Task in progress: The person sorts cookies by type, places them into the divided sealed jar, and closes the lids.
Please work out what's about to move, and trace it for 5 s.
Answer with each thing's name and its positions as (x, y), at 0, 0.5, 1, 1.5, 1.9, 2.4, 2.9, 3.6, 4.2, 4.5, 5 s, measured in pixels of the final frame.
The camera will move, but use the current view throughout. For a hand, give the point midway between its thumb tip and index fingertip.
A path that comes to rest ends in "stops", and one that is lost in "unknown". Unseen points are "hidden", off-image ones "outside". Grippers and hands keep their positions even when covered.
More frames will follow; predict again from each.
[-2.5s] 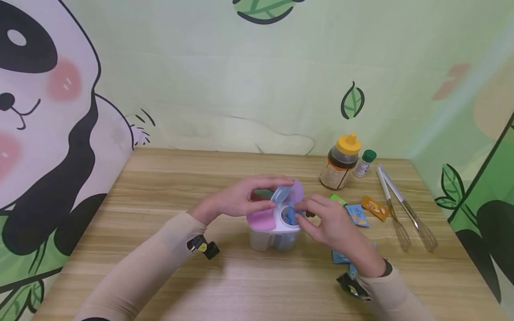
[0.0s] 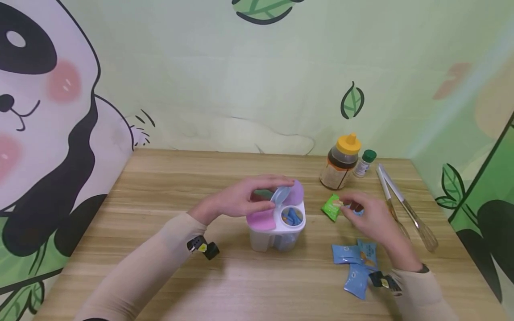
right hand: (331, 200) (341, 201) (344, 203) (345, 204) (345, 204) (344, 206) (346, 209) (347, 210) (345, 211) (344, 211) (340, 207)

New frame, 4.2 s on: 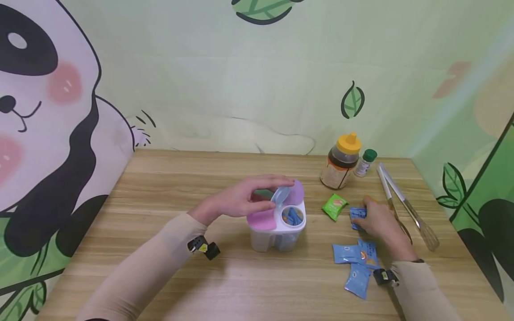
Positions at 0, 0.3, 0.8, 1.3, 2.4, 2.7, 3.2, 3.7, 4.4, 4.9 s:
blue cookie packet: (357, 217) (356, 217) (348, 215) (343, 213) (335, 209) (333, 208) (324, 207) (315, 207) (304, 207) (298, 209)
right hand: (346, 211) (345, 211) (341, 206) (336, 205) (331, 204) (327, 201) (318, 201) (311, 201) (302, 198) (298, 200)

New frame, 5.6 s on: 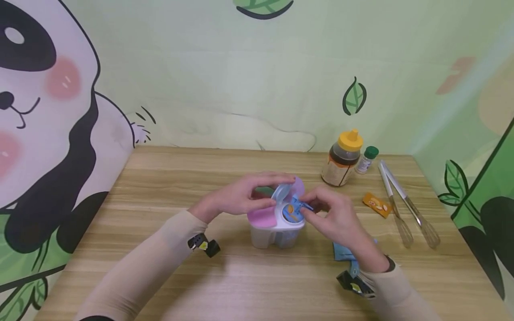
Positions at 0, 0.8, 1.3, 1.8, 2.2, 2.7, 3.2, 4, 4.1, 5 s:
right hand: (294, 203) (291, 207) (289, 209) (288, 211) (288, 213) (287, 215) (286, 217) (302, 205) (305, 205) (317, 215)

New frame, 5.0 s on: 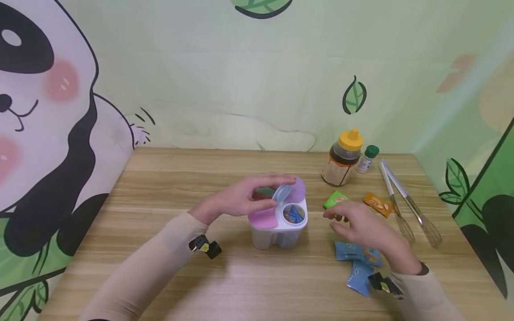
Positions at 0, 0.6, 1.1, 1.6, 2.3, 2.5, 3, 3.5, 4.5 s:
blue cookie packet: (349, 251) (349, 251) (349, 251) (346, 251) (346, 250) (346, 250) (345, 250) (342, 245) (333, 231)
right hand: (318, 216) (324, 225) (326, 232) (328, 238) (330, 241) (331, 242) (332, 244) (328, 237) (323, 224)

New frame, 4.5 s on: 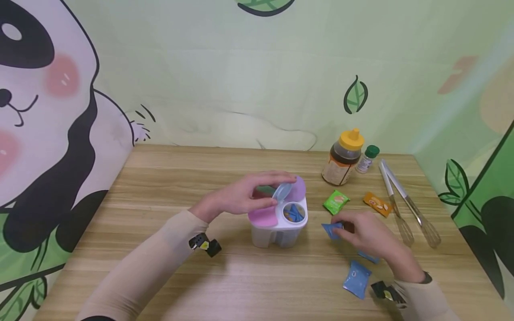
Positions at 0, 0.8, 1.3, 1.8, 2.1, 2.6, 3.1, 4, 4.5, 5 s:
blue cookie packet: (334, 230) (334, 218) (333, 211) (331, 207) (328, 206) (320, 205) (318, 205) (301, 208) (296, 210) (294, 211)
right hand: (323, 224) (326, 215) (328, 210) (327, 206) (324, 203) (319, 202) (316, 202) (303, 204) (295, 203) (292, 207)

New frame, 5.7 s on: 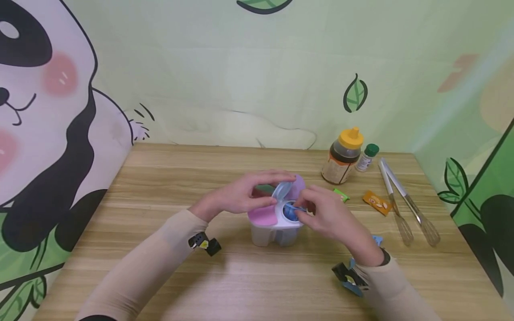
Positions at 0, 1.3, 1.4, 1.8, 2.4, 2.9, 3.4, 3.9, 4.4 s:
blue cookie packet: (377, 242) (377, 242) (377, 242) (377, 242) (377, 242) (377, 242) (377, 242) (370, 250) (372, 251)
right hand: (291, 207) (289, 207) (291, 205) (304, 199) (326, 203) (341, 212) (350, 222) (352, 232) (352, 234)

